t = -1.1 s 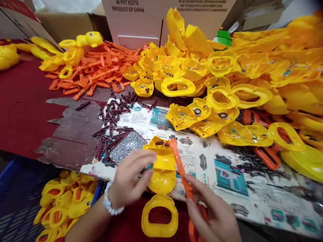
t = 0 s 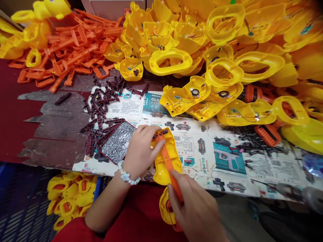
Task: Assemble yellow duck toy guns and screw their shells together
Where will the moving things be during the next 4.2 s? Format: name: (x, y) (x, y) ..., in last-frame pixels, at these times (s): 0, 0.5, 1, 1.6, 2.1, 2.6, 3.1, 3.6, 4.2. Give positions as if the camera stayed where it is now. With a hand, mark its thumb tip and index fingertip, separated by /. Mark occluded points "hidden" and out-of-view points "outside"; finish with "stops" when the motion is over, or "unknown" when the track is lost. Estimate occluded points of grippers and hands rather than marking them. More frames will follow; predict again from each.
yellow duck shell half: (167, 169) (168, 172) (171, 172) (171, 173) (166, 174) (163, 158) (159, 160) (161, 169) (161, 171)
orange trigger lever: (173, 178) (172, 174) (178, 184) (178, 186) (174, 183) (173, 163) (173, 168) (172, 173) (167, 183)
small black spring: hidden hidden hidden (179, 156) (163, 152) hidden hidden hidden hidden
left hand: (162, 140)/(162, 130) (164, 140)/(165, 132) (165, 139)/(164, 132) (162, 140)/(162, 134) (161, 144)/(163, 135) (157, 155)/(158, 142) (155, 158)/(159, 145) (152, 160)/(150, 162) (148, 172)/(139, 174)
right hand: (174, 183)/(169, 170) (176, 182)/(170, 178) (238, 138)/(233, 134) (182, 155)/(178, 155) (167, 151)/(165, 154) (164, 147)/(161, 147) (164, 148)/(160, 145) (164, 165)/(171, 148) (166, 181)/(163, 162)

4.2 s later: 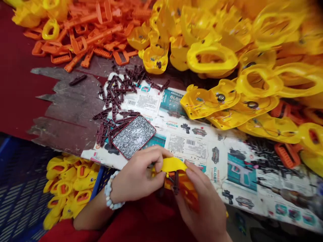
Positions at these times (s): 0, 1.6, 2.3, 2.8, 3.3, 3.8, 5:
yellow duck shell half: (179, 175) (168, 132) (165, 141) (164, 147) (170, 146) (173, 148) (190, 146)
orange trigger lever: (188, 190) (158, 142) (156, 148) (159, 161) (171, 156) (180, 163) (165, 177)
yellow duck shell half with eye: hidden hidden (189, 166) (185, 179) (186, 165) hidden (211, 194)
left hand: (164, 174)/(157, 175) (139, 162)/(142, 150) (136, 155)/(133, 137) (134, 167)/(143, 150) (149, 180)/(159, 159) (156, 192)/(162, 172) (149, 182)/(160, 169)

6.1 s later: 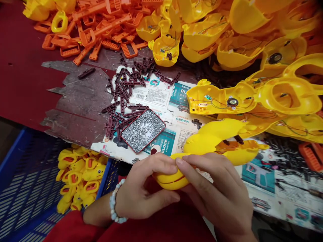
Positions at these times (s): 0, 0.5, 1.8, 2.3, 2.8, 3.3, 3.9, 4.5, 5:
yellow duck shell half: (203, 139) (211, 135) hidden hidden (199, 167) (199, 164) (185, 146) (187, 144) (180, 145)
orange trigger lever: hidden hidden hidden hidden (245, 206) (283, 207) (253, 171) (248, 168) (244, 172)
yellow duck shell half with eye: (225, 155) (232, 149) hidden hidden (202, 180) (205, 191) (201, 177) (197, 168) (192, 168)
left hand: (179, 202)/(181, 172) (179, 196)/(185, 178) unknown

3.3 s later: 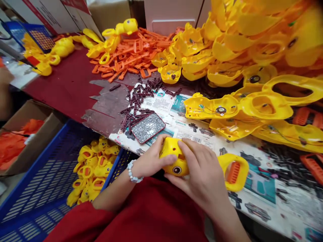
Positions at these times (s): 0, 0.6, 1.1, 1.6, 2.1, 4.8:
yellow duck shell half: (182, 145) (175, 135) (178, 135) (173, 136) (183, 142) (143, 126)
orange trigger lever: (234, 172) (216, 148) (217, 150) (214, 153) hidden (159, 81)
yellow duck shell half with eye: (184, 163) (183, 154) (183, 152) (180, 152) (181, 156) (154, 126)
left hand: (176, 154)/(174, 141) (172, 138)/(177, 136) (163, 162)/(171, 131) (166, 162)/(171, 133) (172, 169)/(177, 138) (134, 128)/(153, 127)
right hand: (168, 170)/(178, 145) (171, 160)/(180, 140) (169, 155)/(180, 137) (167, 154)/(178, 138) (190, 148)/(189, 142) (154, 160)/(160, 171)

